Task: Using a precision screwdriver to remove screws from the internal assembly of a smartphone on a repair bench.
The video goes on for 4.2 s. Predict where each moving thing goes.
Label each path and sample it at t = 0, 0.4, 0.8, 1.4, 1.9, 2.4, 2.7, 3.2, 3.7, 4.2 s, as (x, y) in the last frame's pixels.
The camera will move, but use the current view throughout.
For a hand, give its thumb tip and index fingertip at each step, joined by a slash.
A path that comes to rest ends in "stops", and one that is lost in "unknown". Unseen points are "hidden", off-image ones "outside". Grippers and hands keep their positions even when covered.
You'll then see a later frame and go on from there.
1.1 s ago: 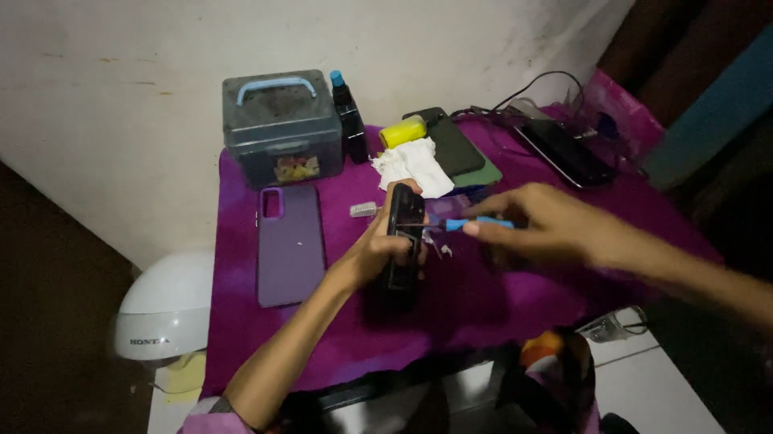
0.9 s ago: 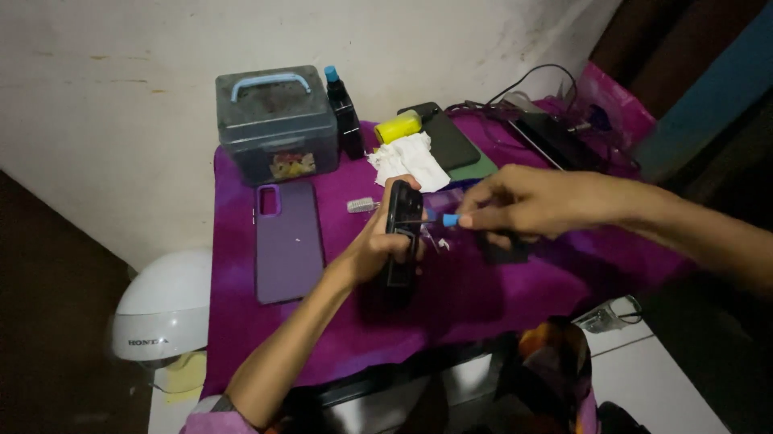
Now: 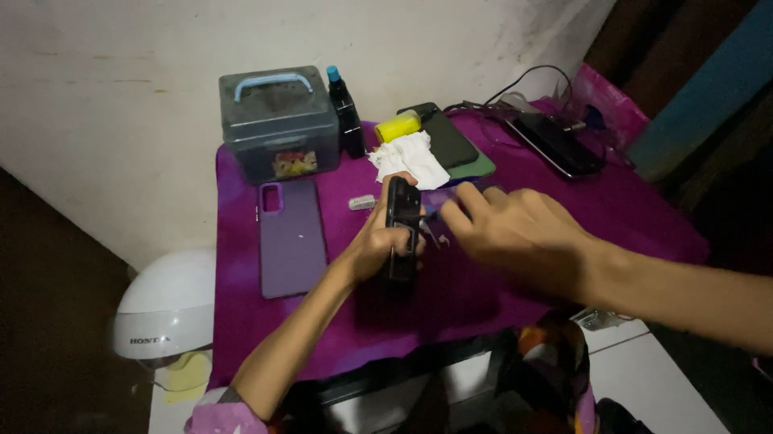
left hand: (408, 252)/(420, 189) (407, 253)/(420, 185) (406, 254)/(422, 186) (406, 251)/(420, 186) (404, 250)/(418, 185) (406, 245)/(421, 182) (406, 248)/(418, 186) (408, 242)/(419, 181) (404, 247)/(417, 182) (398, 239)/(412, 183)
right hand: (461, 213)/(460, 206) (465, 221)/(468, 206) (464, 214)/(466, 197) (472, 216)/(467, 210) (465, 209)/(455, 204) (473, 205)/(464, 190) (470, 209)/(470, 207) (466, 201)/(470, 202) (455, 208)/(457, 201) (475, 208)/(466, 212)

